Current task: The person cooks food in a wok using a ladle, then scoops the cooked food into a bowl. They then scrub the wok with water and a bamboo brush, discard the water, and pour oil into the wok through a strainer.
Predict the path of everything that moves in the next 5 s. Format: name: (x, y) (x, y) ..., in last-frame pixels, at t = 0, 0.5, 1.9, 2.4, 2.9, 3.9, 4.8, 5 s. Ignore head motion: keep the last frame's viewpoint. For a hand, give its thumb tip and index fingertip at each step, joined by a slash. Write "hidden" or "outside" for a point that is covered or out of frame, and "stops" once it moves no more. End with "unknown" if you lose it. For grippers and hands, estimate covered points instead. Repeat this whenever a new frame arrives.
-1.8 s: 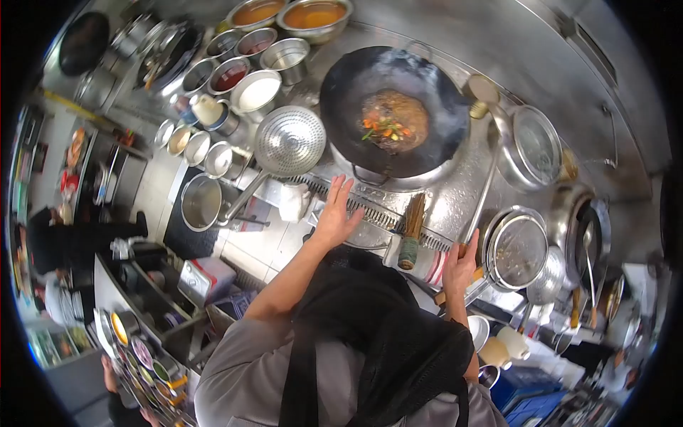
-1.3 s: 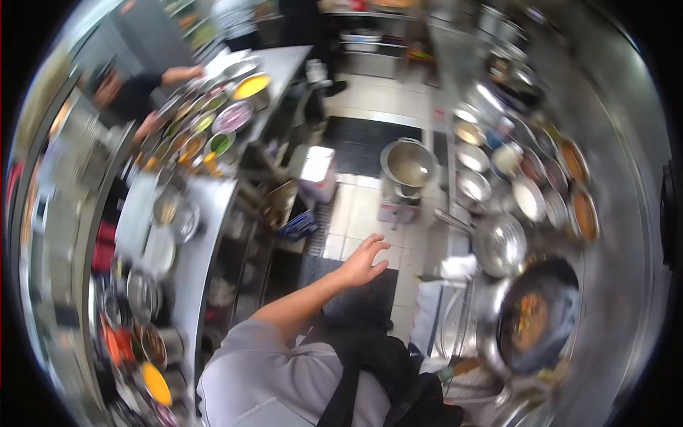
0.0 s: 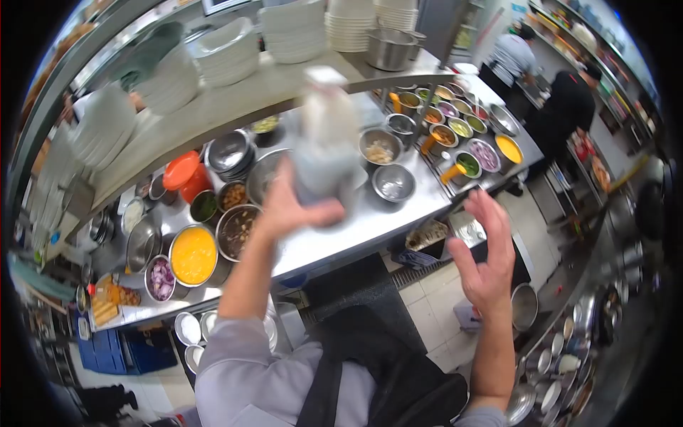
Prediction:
plastic jug of dark sauce: (324, 144) (480, 325) (524, 344) (540, 349) (547, 397) outside outside outside
left hand: (340, 213)/(318, 151) (497, 314)/(487, 329) (490, 365)/(517, 330) (523, 369)/(541, 344) (529, 410)/(553, 389) outside outside outside
right hand: (452, 240)/(482, 193) (502, 298)/(500, 290) (543, 340)/(560, 334) outside outside outside outside outside

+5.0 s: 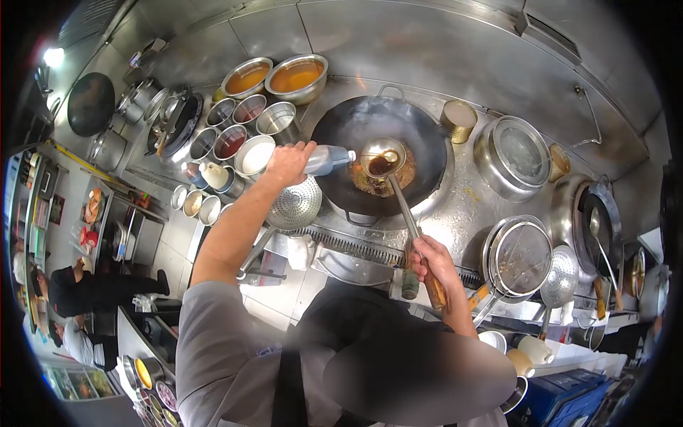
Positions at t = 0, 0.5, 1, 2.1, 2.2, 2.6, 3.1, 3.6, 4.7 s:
steel ladle with wooden handle: (406, 210) (427, 186) (382, 219) (406, 194) (413, 203) (396, 188) (412, 180) (405, 203) (288, 166)
plastic jug of dark sauce: (318, 160) (235, 225) outside hidden hidden hidden hidden hidden hidden
left hand: (303, 176)/(310, 145) (261, 240)/(232, 227) outside outside outside (234, 298)/(216, 289) (232, 198)/(225, 188) (254, 163)/(253, 153) (265, 167)/(262, 156)
right hand: (418, 238)/(414, 244) (437, 219)/(441, 205) (377, 241)/(382, 241) (411, 219)/(420, 207) (418, 233)/(427, 217) (410, 219)/(412, 208) (415, 216)/(425, 203) (402, 251)/(416, 233) (293, 197)/(305, 190)

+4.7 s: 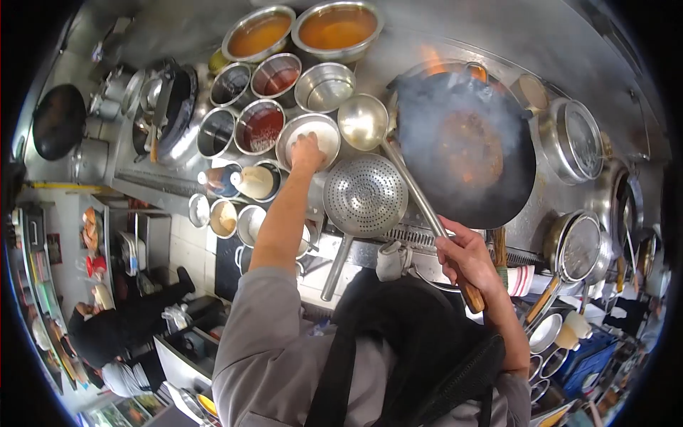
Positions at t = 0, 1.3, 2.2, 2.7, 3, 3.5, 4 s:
steel ladle with wooden handle: (411, 187) (427, 190) (463, 202) (527, 203) (538, 207) (516, 194) (503, 274)
left hand: (321, 156)/(312, 141) (312, 147)/(308, 143) (302, 147)/(302, 142) (480, 231)/(476, 232) (497, 242)/(490, 241) (355, 366)/(351, 365) outside
right hand: (439, 242)/(437, 219) (449, 240)/(441, 219) (490, 251)/(474, 232) (533, 237)/(528, 220) (546, 250)/(549, 227) (521, 216)/(523, 196) (479, 289)/(484, 282)

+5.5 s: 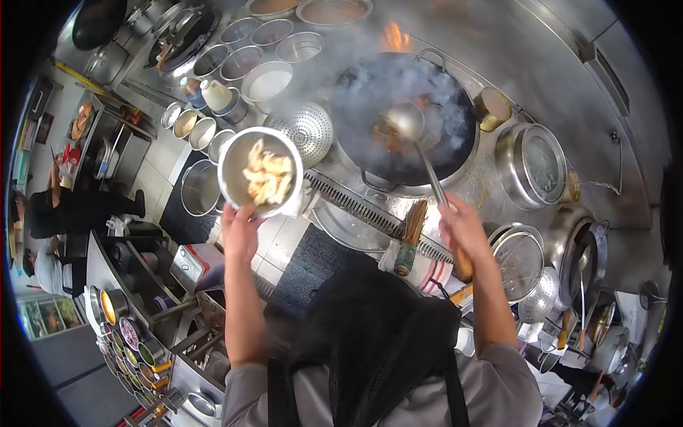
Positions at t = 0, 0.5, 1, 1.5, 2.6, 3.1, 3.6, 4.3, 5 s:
black wok: (402, 120) (402, 120) (402, 120) (402, 120) (402, 120) (402, 120) (402, 120) (395, 136) (399, 146)
steel ladle with wooden handle: (431, 176) (434, 162) (484, 182) (456, 152) (476, 195) (435, 167) (411, 164) (442, 217) (434, 235)
small steel ingredient bowl: (260, 172) (367, 101) (435, 64) (252, 180) hidden hidden hidden hidden hidden
folded white cloth: (299, 203) (299, 203) (299, 203) (299, 203) (299, 203) (304, 186) (346, 182) (356, 199) (366, 206)
left hand: (249, 206)/(246, 191) (333, 129)/(332, 119) (384, 82)/(387, 76) (260, 190)/(254, 186) (266, 239)/(261, 235) (312, 179)/(295, 166) (328, 155)/(354, 165) (365, 193)/(370, 186) (371, 204)/(376, 202)
right hand: (440, 209)/(441, 196) (439, 191)/(439, 177) (507, 241)/(501, 214) (462, 184)/(465, 160) (510, 243)/(506, 214) (468, 215)/(464, 186) (435, 217)/(436, 192) (458, 295)/(468, 269) (465, 288)/(463, 265)

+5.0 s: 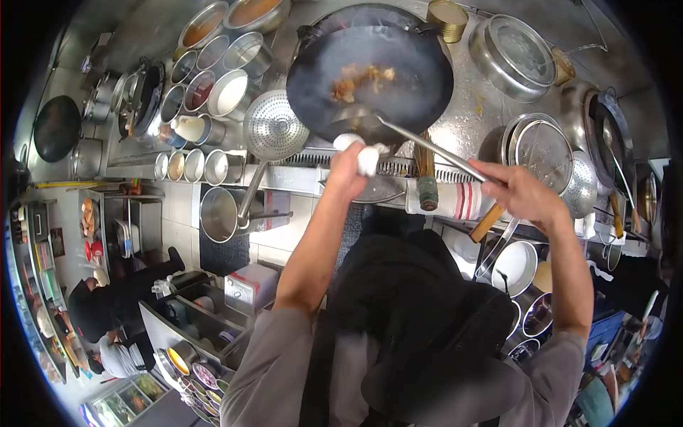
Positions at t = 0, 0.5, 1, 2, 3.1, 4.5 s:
black wok: (369, 88) (373, 88) (373, 107) (373, 87) (372, 66) (362, 78)
steel ladle with wooden handle: (432, 147) (426, 100) (460, 152) (430, 110) (429, 93) (390, 96)
folded white cloth: (360, 154) (376, 171) (367, 184) (377, 156) (362, 133) (336, 143)
left hand: (363, 149)/(368, 146) (382, 165)/(382, 159) (374, 173)/(377, 163) (381, 147)/(383, 144) (368, 131)/(364, 127) (348, 140)/(347, 129)
right hand: (489, 190)/(477, 167) (468, 147)/(462, 126) (533, 180)/(516, 155) (476, 143)/(465, 118) (452, 146)/(456, 124) (439, 158)/(436, 129)

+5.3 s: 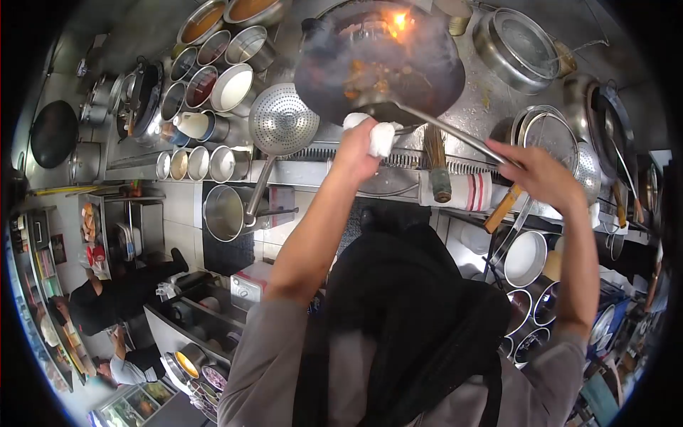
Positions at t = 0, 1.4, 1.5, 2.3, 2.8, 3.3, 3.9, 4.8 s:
black wok: (379, 77) (369, 73) (365, 60) (341, 75) (348, 71) (360, 67) (382, 89) (359, 65)
steel ladle with wooden handle: (448, 129) (442, 72) (448, 48) (354, 119) (396, 135) (377, 73) (431, 102) (423, 71)
folded white cloth: (371, 131) (363, 145) (358, 139) (335, 139) (322, 145) (325, 153) (358, 160) (332, 164)
left hand: (374, 120)/(379, 120) (369, 135)/(369, 136) (364, 129)/(364, 128) (343, 128)/(346, 130) (324, 140)/(322, 129) (329, 155)/(315, 130) (363, 148)/(368, 149) (339, 163)/(319, 142)
right hand: (504, 169)/(491, 140) (469, 141)/(473, 113) (474, 127)/(479, 95) (375, 142)/(372, 137) (418, 163)/(417, 158) (425, 141)/(416, 113) (460, 165)/(452, 136) (478, 134)/(458, 104)

